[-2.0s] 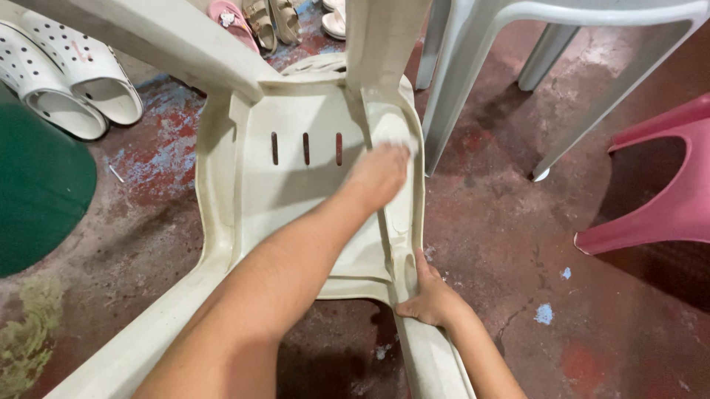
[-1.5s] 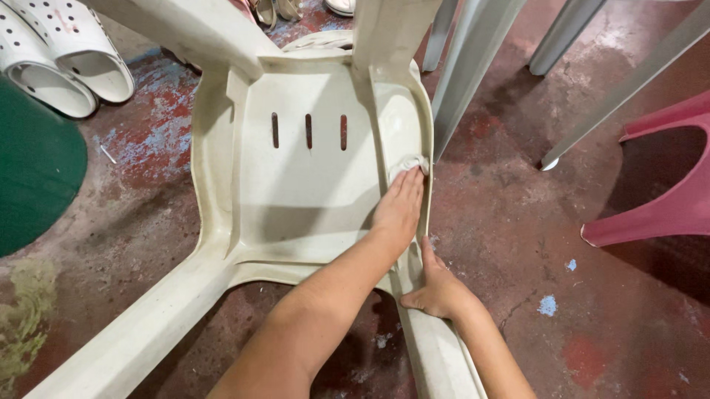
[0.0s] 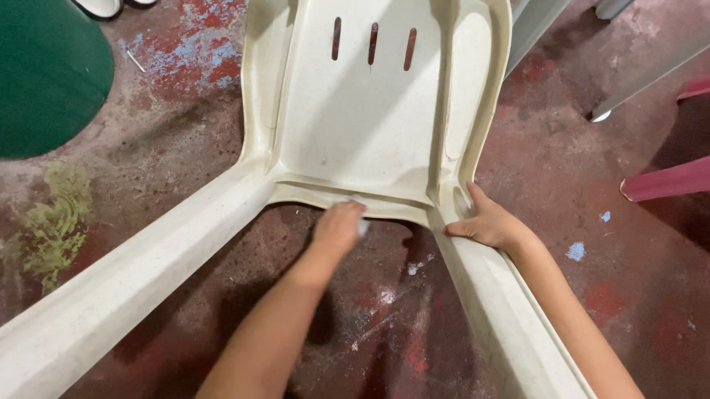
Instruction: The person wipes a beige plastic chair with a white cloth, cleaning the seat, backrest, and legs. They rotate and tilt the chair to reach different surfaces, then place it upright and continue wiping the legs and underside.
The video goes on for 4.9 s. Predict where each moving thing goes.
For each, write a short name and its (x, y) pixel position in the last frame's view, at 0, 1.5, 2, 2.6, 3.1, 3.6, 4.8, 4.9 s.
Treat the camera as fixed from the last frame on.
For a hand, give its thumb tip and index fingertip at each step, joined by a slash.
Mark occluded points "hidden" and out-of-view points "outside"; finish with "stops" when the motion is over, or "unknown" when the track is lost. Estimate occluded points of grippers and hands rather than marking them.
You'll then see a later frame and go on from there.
beige plastic chair: (364, 111) (349, 111) (348, 109) (347, 115) (342, 116) (346, 120) stops
white cloth: (361, 222) (291, 189) (328, 204) (358, 209) (365, 208) (311, 204) (282, 201) (286, 200)
left hand: (361, 224)/(361, 211) (299, 211)/(302, 195) (318, 217)/(321, 196) (354, 223)/(355, 209) (378, 227)/(370, 213) (315, 217)/(314, 204) (295, 225)/(293, 200) (303, 220)/(296, 199)
right hand: (447, 233)/(472, 181) (422, 214)/(375, 191) (417, 218)/(375, 190) (393, 209)/(373, 192) (412, 210)/(377, 197) (405, 216)/(377, 203) stops

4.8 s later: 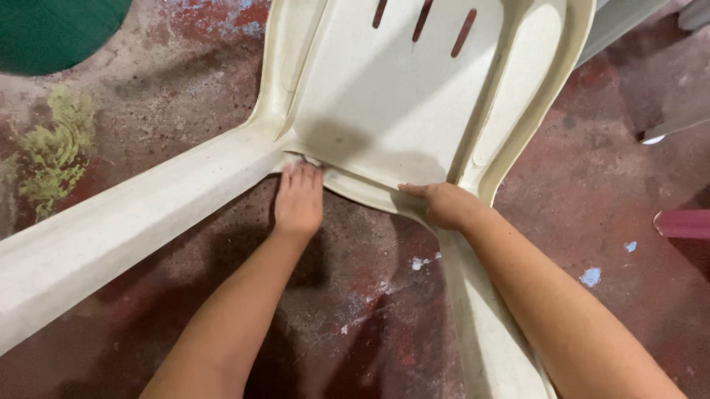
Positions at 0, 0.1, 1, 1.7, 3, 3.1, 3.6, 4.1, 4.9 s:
beige plastic chair: (394, 94) (393, 94) (398, 90) (397, 91) (391, 74) (391, 74) (391, 74) (391, 74) (352, 25)
white cloth: (304, 163) (309, 163) (324, 167) (303, 131) hidden hidden (298, 149) (136, 70) outside
left hand: (312, 192)/(316, 165) (323, 189)/(318, 164) (323, 192)/(324, 170) (308, 153)/(308, 140) (429, 212)/(438, 196) (424, 217)/(432, 201) (292, 138)/(292, 141) (124, 43)/(158, 62) outside
right hand: (436, 212)/(401, 189) (433, 210)/(401, 187) (433, 208)/(402, 186) (427, 206)/(405, 188) (453, 167)/(434, 150) (452, 165)/(434, 150) (418, 186)/(403, 164) (321, 119)/(305, 89) (191, 155)/(172, 175)

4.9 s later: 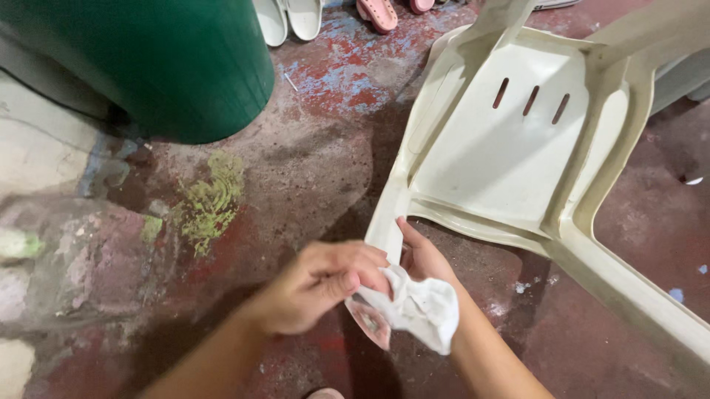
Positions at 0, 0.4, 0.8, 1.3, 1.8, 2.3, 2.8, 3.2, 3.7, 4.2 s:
beige plastic chair: (510, 144) (525, 160) (528, 156) (529, 157) (524, 160) (531, 171) (529, 165) (526, 163) (521, 158) (530, 158)
white cloth: (416, 306) (461, 315) (441, 242) (453, 254) (448, 296) (492, 354) (508, 380) (479, 335) (457, 281) (437, 261)
left hand: (352, 271)/(371, 277) (416, 321)/(428, 321) (415, 244)/(423, 241) (435, 247)/(436, 249) (451, 294)/(433, 295) (463, 353)/(484, 364) (443, 370)/(467, 371) (432, 328)/(447, 325) (430, 277)/(434, 274) (432, 270)/(432, 256)
right hand: (404, 231)/(381, 246) (446, 275)/(426, 280) (440, 272)/(420, 276) (451, 271)/(422, 271) (477, 277)/(426, 270) (440, 262)/(426, 265) (442, 255)/(425, 261) (440, 256)/(424, 267) (446, 265)/(433, 261) (452, 250)/(428, 258)

